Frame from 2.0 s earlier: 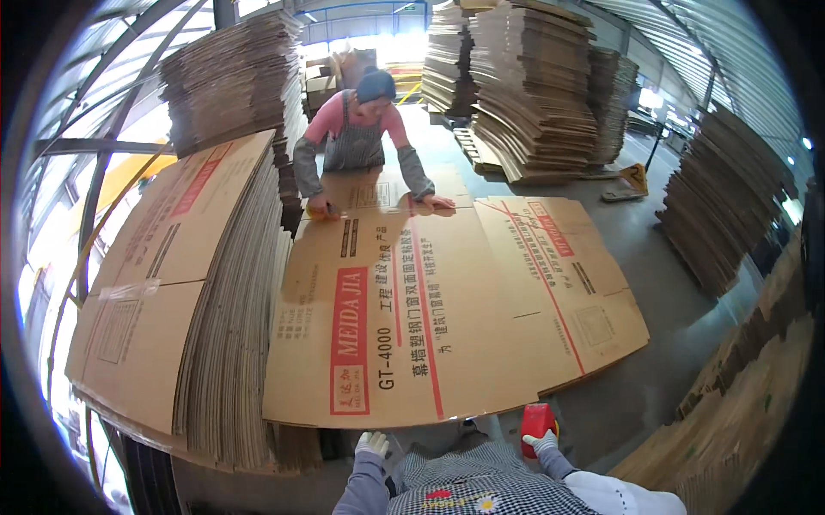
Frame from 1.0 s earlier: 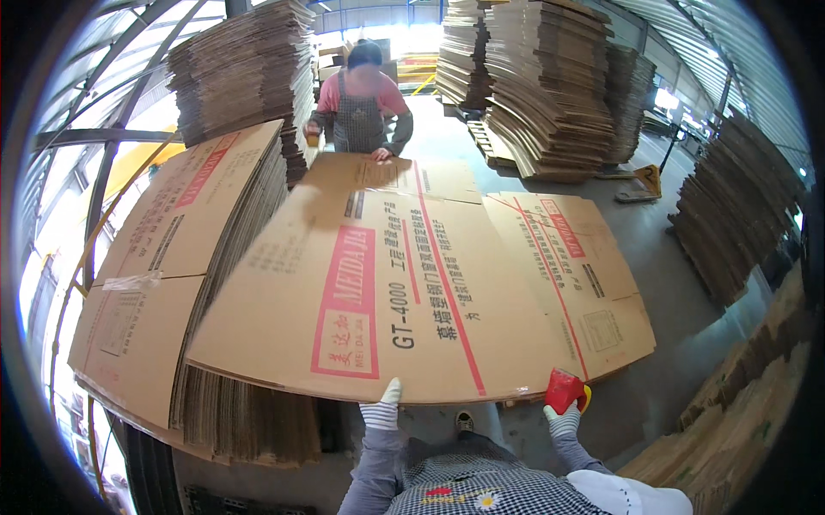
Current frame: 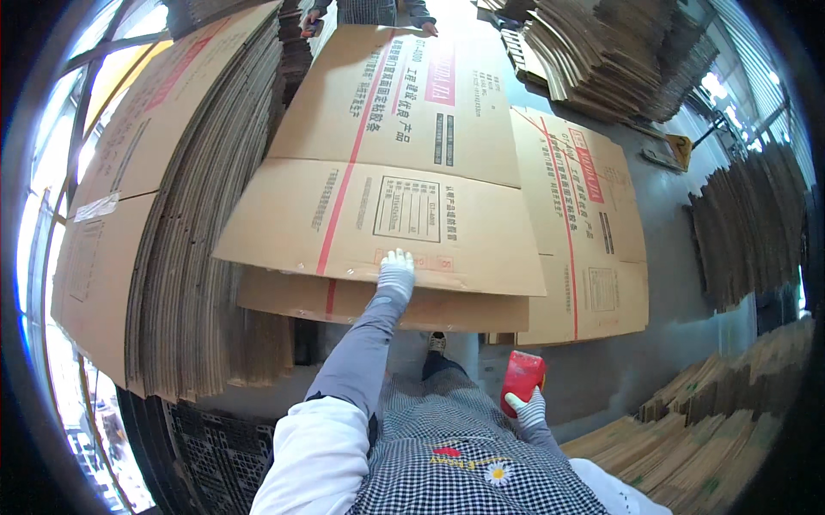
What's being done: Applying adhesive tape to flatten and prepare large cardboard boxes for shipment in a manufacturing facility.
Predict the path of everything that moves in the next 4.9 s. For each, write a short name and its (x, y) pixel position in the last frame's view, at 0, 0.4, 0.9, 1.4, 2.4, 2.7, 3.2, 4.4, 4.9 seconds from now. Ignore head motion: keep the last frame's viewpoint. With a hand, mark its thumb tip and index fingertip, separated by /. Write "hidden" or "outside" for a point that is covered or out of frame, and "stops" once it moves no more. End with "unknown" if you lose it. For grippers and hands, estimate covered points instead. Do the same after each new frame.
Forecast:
red tape dispenser: (522, 380) (525, 279) (455, 199) (426, 157) (493, 155) (444, 182) (432, 226) (410, 300) (394, 253)
flattened printed cardboard box: (397, 161) (401, 168) (380, 142) (367, 147) (384, 161) (375, 162) stops
left hand: (402, 271)/(404, 253) (465, 311)/(463, 281) (397, 180)/(444, 179) (330, 155)/(325, 155) (326, 169)/(329, 171) (396, 194)/(421, 194) (411, 219)/(425, 217) (395, 284)/(401, 282) (385, 237)/(392, 237)
right hand: (506, 398)/(523, 380) (530, 274)/(518, 277) (465, 203)/(456, 203) (419, 157)/(430, 160) (478, 175)/(482, 163) (445, 177)/(446, 180) (438, 221)/(442, 223) (422, 311)/(430, 301) (402, 264)/(414, 255)

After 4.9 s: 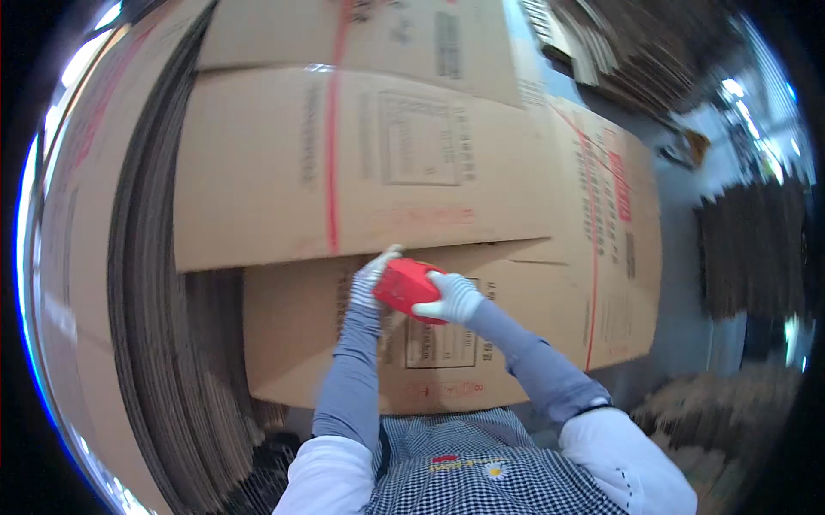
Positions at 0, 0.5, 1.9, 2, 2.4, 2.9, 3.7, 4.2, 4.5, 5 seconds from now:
red tape dispenser: (409, 288) (452, 274) (550, 258) (562, 286) (574, 392) (545, 451) (527, 473) (542, 463) (551, 456) (558, 450)
flattened printed cardboard box: (374, 161) (391, 168) (422, 180) (430, 180) (455, 161) (414, 185) (431, 218) (701, 428) (413, 277) (412, 305)
left hand: (394, 256)/(403, 255) (334, 245)/(326, 239) (298, 232)/(307, 227) (393, 203)/(397, 196) (427, 191)/(432, 192) (306, 391)/(329, 383) (376, 498)/(333, 476) unknown
right hand: (421, 309)/(437, 290) (452, 284)/(467, 267) (545, 270)/(560, 261) (558, 291)/(581, 285) (572, 393)/(590, 395) (543, 452)/(551, 450) (526, 475)/(534, 474) (544, 469)/(549, 469) (551, 463)/(559, 461) (562, 463)/(566, 463)

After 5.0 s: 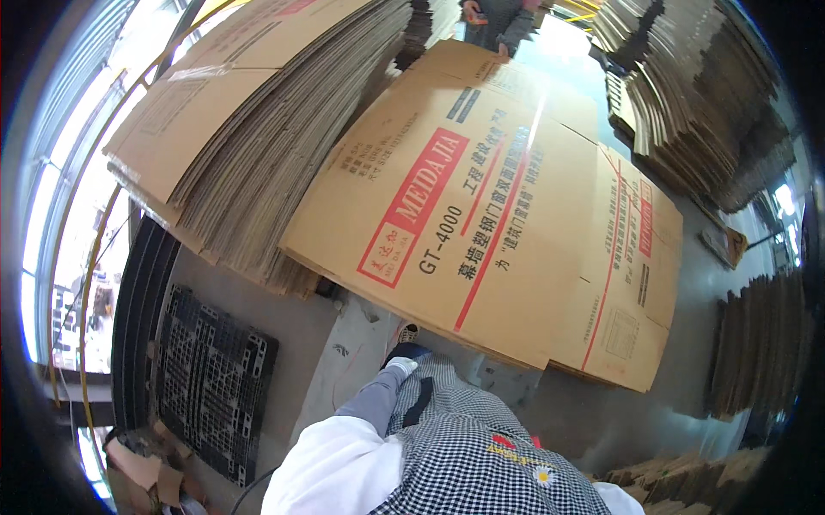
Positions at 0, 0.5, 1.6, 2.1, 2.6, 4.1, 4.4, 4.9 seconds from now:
red tape dispenser: (532, 426) (539, 423) (532, 429) (517, 413) hidden (417, 334) (425, 346) (400, 319)
flattened printed cardboard box: (458, 206) (458, 206) (458, 206) (464, 203) (467, 192) (198, 89) (197, 101) (163, 100)
left hand: (417, 365)/(414, 367) (425, 344)/(424, 344) (414, 347)/(393, 332) (391, 327)/(385, 288) (375, 327)/(382, 292) (100, 194)/(103, 197) (118, 173)/(125, 177) (167, 212)/(166, 178)
right hand: (532, 447)/(535, 453) (534, 425)/(539, 431) (532, 436)/(535, 442) (522, 405)/(516, 405) (483, 349)/(473, 348) (413, 316)/(414, 312) (412, 315)/(415, 311) (406, 309)/(406, 303)

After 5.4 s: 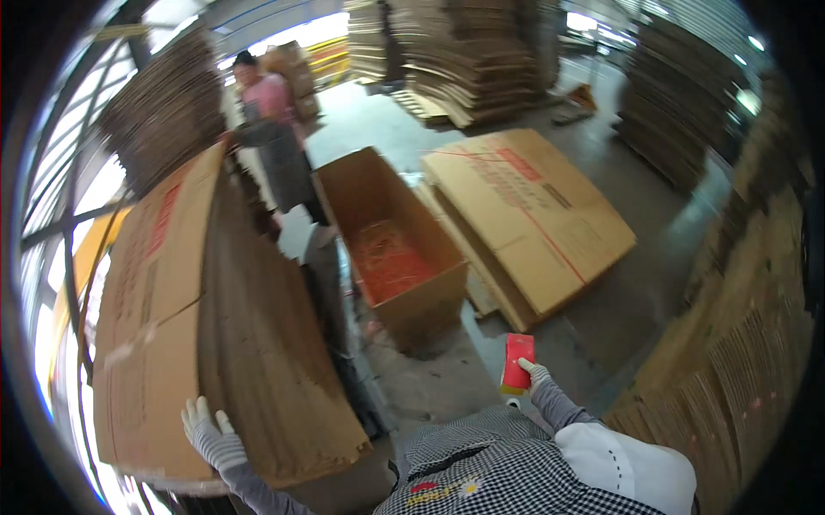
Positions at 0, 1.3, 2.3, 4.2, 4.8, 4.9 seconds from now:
red tape dispenser: (518, 363) (585, 376) (621, 324) (573, 225) (599, 298) (598, 300)
flattened printed cardboard box: (528, 212) (555, 222) (550, 212) (426, 174) (441, 278) (437, 274)
left hand: (217, 417)/(198, 401) (533, 312)/(526, 321) (530, 317)/(528, 328) (573, 275)/(549, 266) (466, 360)/(481, 371) (462, 355)/(476, 361)
right hand: (522, 361)/(519, 360) (597, 372)/(587, 381) (624, 320)/(622, 328) (588, 235)/(581, 213) (607, 300)/(600, 296) (607, 298)/(598, 295)

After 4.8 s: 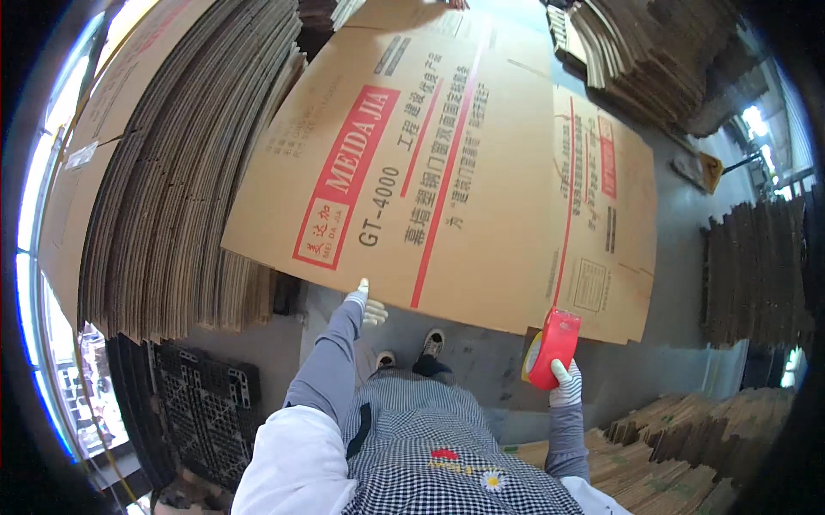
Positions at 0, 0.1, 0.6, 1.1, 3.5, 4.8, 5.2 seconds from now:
red tape dispenser: (552, 349) (549, 350) (435, 362) (361, 351) (529, 374) (350, 341) (360, 359)
flattened printed cardboard box: (412, 174) (410, 167) (396, 180) (396, 180) (416, 194) (376, 227) (380, 224)
left hand: (369, 283)/(380, 305) (366, 276)/(380, 292) (381, 313)/(423, 324) (344, 314)/(354, 316) (390, 281)/(391, 279) (277, 307)/(263, 299) (270, 302)/(277, 305)
right hand: (557, 363)/(557, 345) (558, 361)/(555, 343) (444, 389)/(442, 358) (368, 371)/(378, 352) (535, 372)/(533, 365) (346, 345)/(370, 330) (363, 372)/(385, 356)

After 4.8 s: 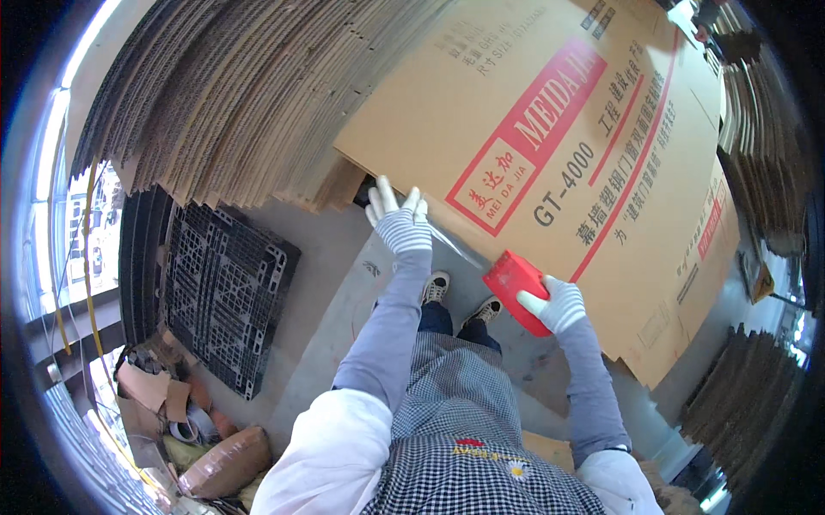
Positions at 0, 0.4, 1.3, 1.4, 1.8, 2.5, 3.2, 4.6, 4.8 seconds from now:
red tape dispenser: (520, 292) (522, 318) (614, 282) (611, 282) (607, 275) (601, 282) (584, 399) (569, 468) (596, 461)
flattened printed cardboard box: (554, 167) (553, 163) (579, 154) (573, 153) (580, 154) (585, 119) (699, 151) (568, 306) (577, 354)
left hand: (421, 206)/(409, 188) (397, 192)/(398, 198) (511, 240)/(485, 214) (469, 205)/(432, 194) (533, 277)/(530, 274) (379, 174)/(398, 166) (521, 210)/(537, 212) (368, 362)/(370, 342) (362, 394)/(365, 370)
right hand: (522, 298)/(543, 288) (527, 337)/(549, 325) (596, 301)/(621, 285) (590, 302)/(617, 285) (579, 295)/(609, 276) (585, 306)/(605, 294) (587, 392)/(581, 393) (577, 464)/(575, 455) (592, 457)/(588, 455)

